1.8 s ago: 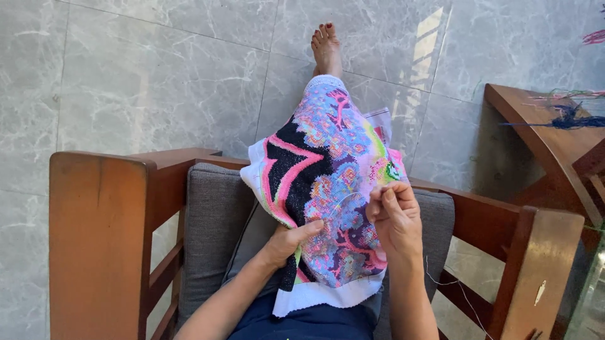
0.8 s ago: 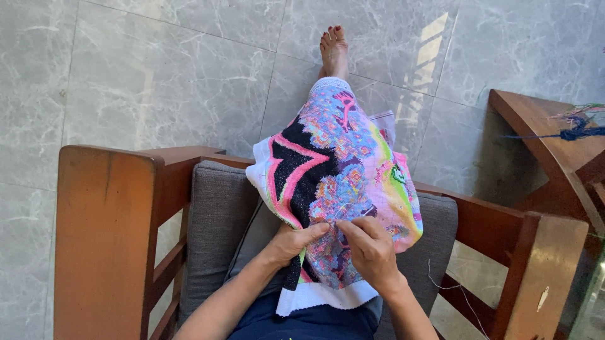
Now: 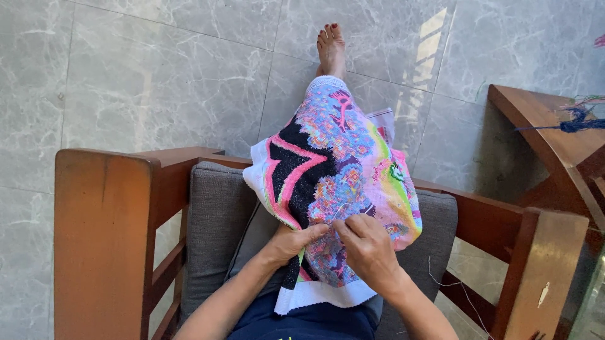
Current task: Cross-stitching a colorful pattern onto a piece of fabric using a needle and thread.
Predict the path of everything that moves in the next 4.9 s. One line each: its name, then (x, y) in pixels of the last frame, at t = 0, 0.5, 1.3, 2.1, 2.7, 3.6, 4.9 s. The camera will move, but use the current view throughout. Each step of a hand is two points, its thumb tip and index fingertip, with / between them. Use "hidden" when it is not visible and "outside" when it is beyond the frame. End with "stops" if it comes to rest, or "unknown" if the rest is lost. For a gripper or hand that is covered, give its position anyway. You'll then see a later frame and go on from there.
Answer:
needle with white thread: (333, 222) (331, 221) (331, 227) (318, 269) (340, 240) (334, 227) (331, 225)
left hand: (326, 226)/(323, 202) (330, 224)/(326, 203) (330, 236)/(328, 201) (326, 241)/(330, 218) (327, 232)/(326, 208) (329, 233)/(330, 208) (328, 228)/(328, 206)
right hand: (352, 225)/(336, 223) (342, 221)/(334, 225) (341, 230)/(338, 219) (319, 301)/(326, 305) (348, 247)/(344, 240) (349, 231)/(339, 225) (342, 222)/(335, 222)

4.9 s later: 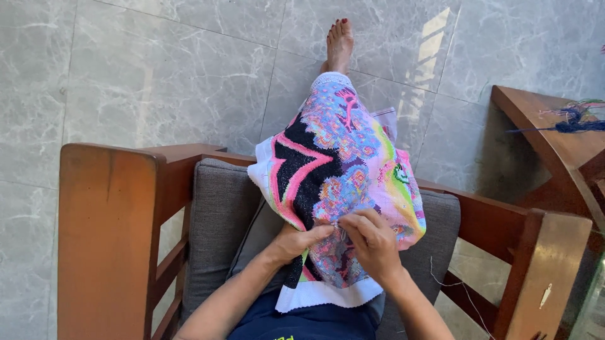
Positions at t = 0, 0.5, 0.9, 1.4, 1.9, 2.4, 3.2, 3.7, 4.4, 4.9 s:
needle with white thread: (337, 224) (329, 227) (320, 238) (312, 246) (356, 216) (338, 227) (338, 226) (336, 223) (328, 227) (310, 272)
right hand: (347, 221)/(340, 221) (338, 229)/(333, 228) (317, 242)/(315, 250) (314, 272)/(314, 279) (361, 226)/(357, 220) (351, 233)/(344, 224) (348, 228)/(344, 224) (344, 224)/(338, 225) (336, 232)/(329, 226) (297, 303)/(303, 309)

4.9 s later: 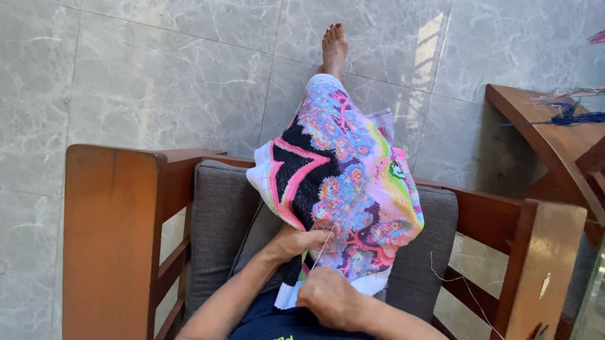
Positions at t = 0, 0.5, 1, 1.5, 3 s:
needle with white thread: (311, 270) (341, 230) (339, 226) (338, 225) hidden
left hand: (332, 234)/(333, 209) (334, 233)/(334, 209) (333, 233)/(329, 203) (334, 233)/(331, 207) (336, 233)/(327, 198)
right hand: (299, 301)/(305, 306) (351, 234)/(346, 226) (349, 228)/(344, 225) (355, 228)/(345, 230) unknown

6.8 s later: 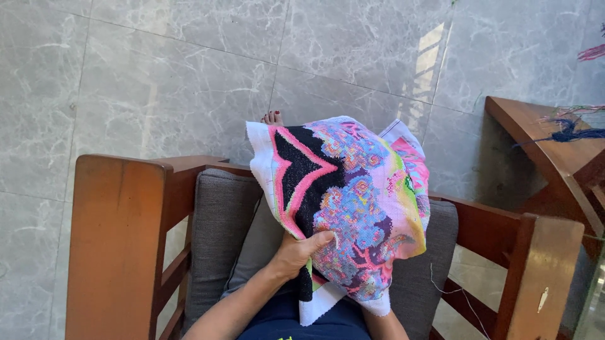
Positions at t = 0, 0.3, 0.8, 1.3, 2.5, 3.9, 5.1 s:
needle with white thread: hidden hidden hidden (342, 243) (336, 232) stops
left hand: (332, 233)/(324, 208) (332, 234)/(324, 207) (337, 239)/(329, 216) (337, 251)/(336, 233) (336, 246)/(332, 220) (332, 236)/(329, 211) (331, 235)/(330, 210)

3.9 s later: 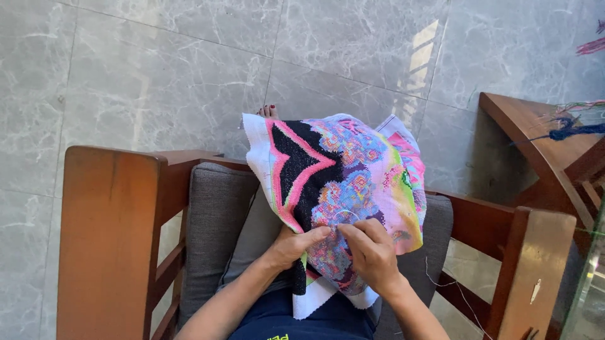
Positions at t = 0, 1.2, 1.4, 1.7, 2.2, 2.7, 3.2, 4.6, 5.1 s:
needle with white thread: (337, 225) (335, 222) (334, 222) (335, 228) (322, 228) (321, 265) (336, 230) (336, 224) (342, 224)
left hand: (329, 228)/(326, 203) (328, 226)/(327, 202) (329, 226)/(326, 200) (332, 235)/(332, 214) (333, 238)/(331, 212) (330, 237)/(328, 209) (334, 235)/(334, 218) (332, 227)/(329, 207) (332, 232)/(329, 207)
right hand: (349, 233)/(342, 225) (346, 227)/(338, 224) (347, 226)/(338, 225) (344, 226)/(344, 227) (328, 236)/(325, 231) (320, 291)/(319, 294) (348, 234)/(341, 227) (340, 224)/(336, 225) (347, 224)/(342, 224)

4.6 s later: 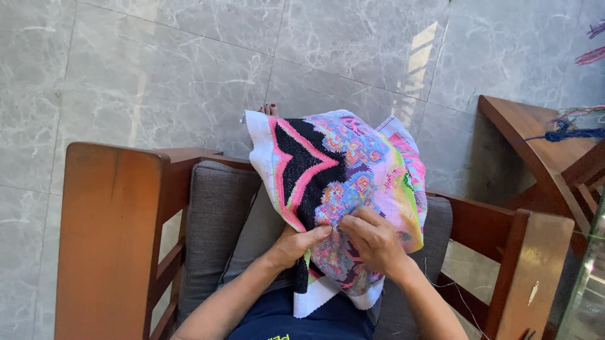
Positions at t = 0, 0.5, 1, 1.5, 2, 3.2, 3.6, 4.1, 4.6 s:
needle with white thread: (338, 225) (344, 225) (332, 228) (315, 253) (378, 204) (334, 230) stops
left hand: (334, 227)/(331, 207) (334, 232)/(331, 208) (338, 238)/(338, 209) (336, 242)/(335, 221) (335, 235)/(333, 214) (332, 232)/(330, 207) (331, 231)/(326, 201) (331, 229)/(333, 205) (336, 232)/(331, 207)
right hand: (343, 224)/(339, 226) (349, 225)/(344, 224) (343, 228)/(338, 227) (311, 275)/(303, 279) (366, 224)/(356, 218) (350, 233)/(339, 228) (349, 232)/(340, 229) stops

